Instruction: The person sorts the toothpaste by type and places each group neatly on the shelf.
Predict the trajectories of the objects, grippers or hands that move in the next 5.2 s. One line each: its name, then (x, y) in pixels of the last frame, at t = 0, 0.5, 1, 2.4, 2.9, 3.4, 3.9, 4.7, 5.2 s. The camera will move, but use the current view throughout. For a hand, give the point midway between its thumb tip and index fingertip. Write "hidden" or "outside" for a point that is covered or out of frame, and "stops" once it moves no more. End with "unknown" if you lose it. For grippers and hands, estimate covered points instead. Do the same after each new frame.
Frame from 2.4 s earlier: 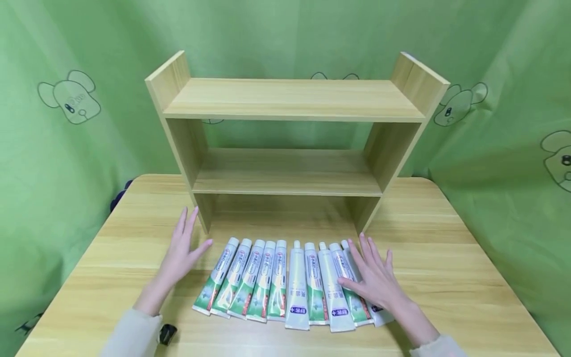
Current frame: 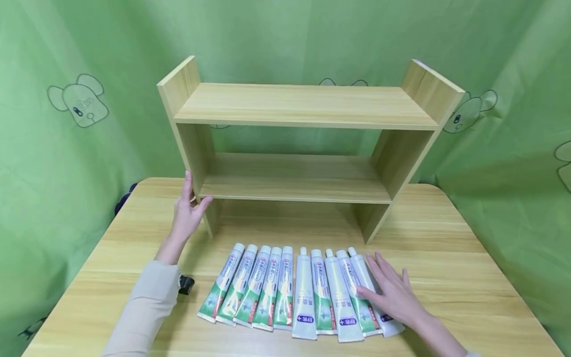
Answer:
white toothpaste tube with purple label: (375, 296) (375, 296) (375, 296) (376, 283) (371, 271) (362, 263) (367, 246) (382, 188) (400, 161)
right hand: (374, 269) (380, 273) (382, 275) (382, 269) (385, 263) (381, 263) (385, 249) (392, 197) (406, 168)

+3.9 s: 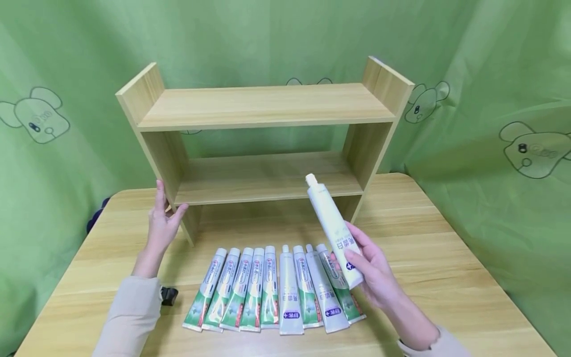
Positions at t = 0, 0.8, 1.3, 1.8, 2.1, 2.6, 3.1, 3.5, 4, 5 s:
white toothpaste tube with purple label: (335, 233) (341, 177) (354, 152) (353, 138) (352, 137) (354, 131) (357, 123) (359, 121) (358, 121) (355, 111)
right hand: (356, 236) (358, 187) (368, 159) (366, 142) (364, 140) (366, 133) (368, 126) (369, 132) (371, 132) (373, 123)

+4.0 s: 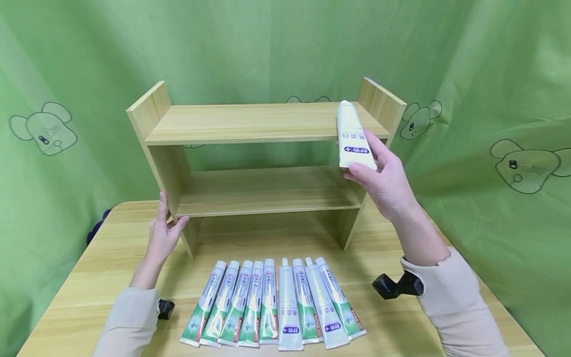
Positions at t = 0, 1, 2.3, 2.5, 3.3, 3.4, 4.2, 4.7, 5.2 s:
white toothpaste tube with purple label: (354, 136) (352, 126) (344, 117) stops
right hand: (367, 146) (369, 138) (364, 130) (364, 130) (367, 139) (368, 144) (354, 195) (350, 227) (350, 253)

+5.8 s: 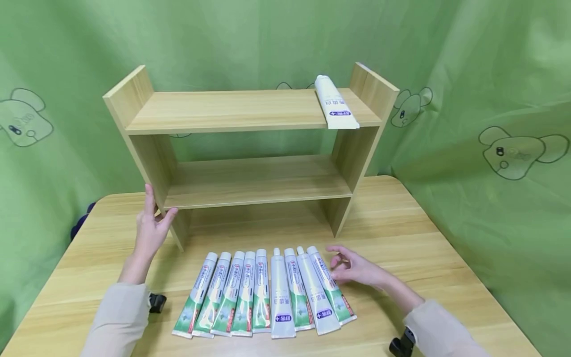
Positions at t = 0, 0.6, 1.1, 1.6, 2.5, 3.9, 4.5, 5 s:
green and white toothpaste tube: (331, 286) (331, 286) (332, 282) (331, 273) (326, 256) (318, 220) (325, 208) (325, 201)
right hand: (342, 260) (340, 271) (337, 273) (336, 265) (334, 245) (335, 221) (339, 209) (342, 207)

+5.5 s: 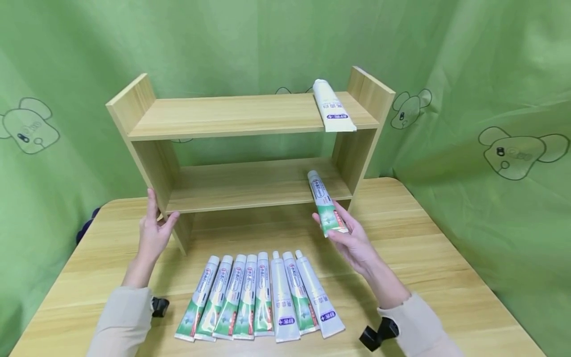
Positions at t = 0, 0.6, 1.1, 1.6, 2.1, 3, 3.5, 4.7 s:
green and white toothpaste tube: (327, 203) (333, 196) (333, 192) (334, 189) (333, 186) (332, 183) stops
right hand: (342, 216) (349, 210) (351, 208) (353, 205) (352, 205) (354, 204) (357, 201) (356, 199)

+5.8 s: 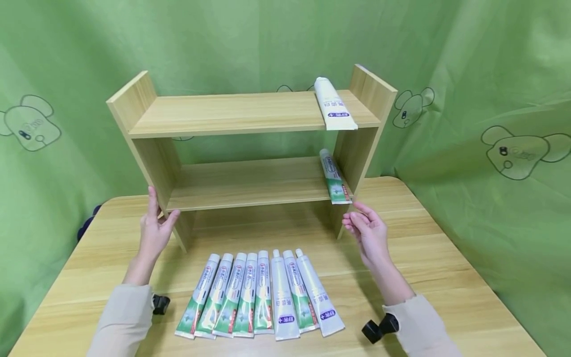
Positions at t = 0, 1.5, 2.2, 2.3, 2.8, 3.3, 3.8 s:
right hand: (363, 208) (339, 238) (334, 253) (334, 255) (329, 268) (323, 271) (322, 274)

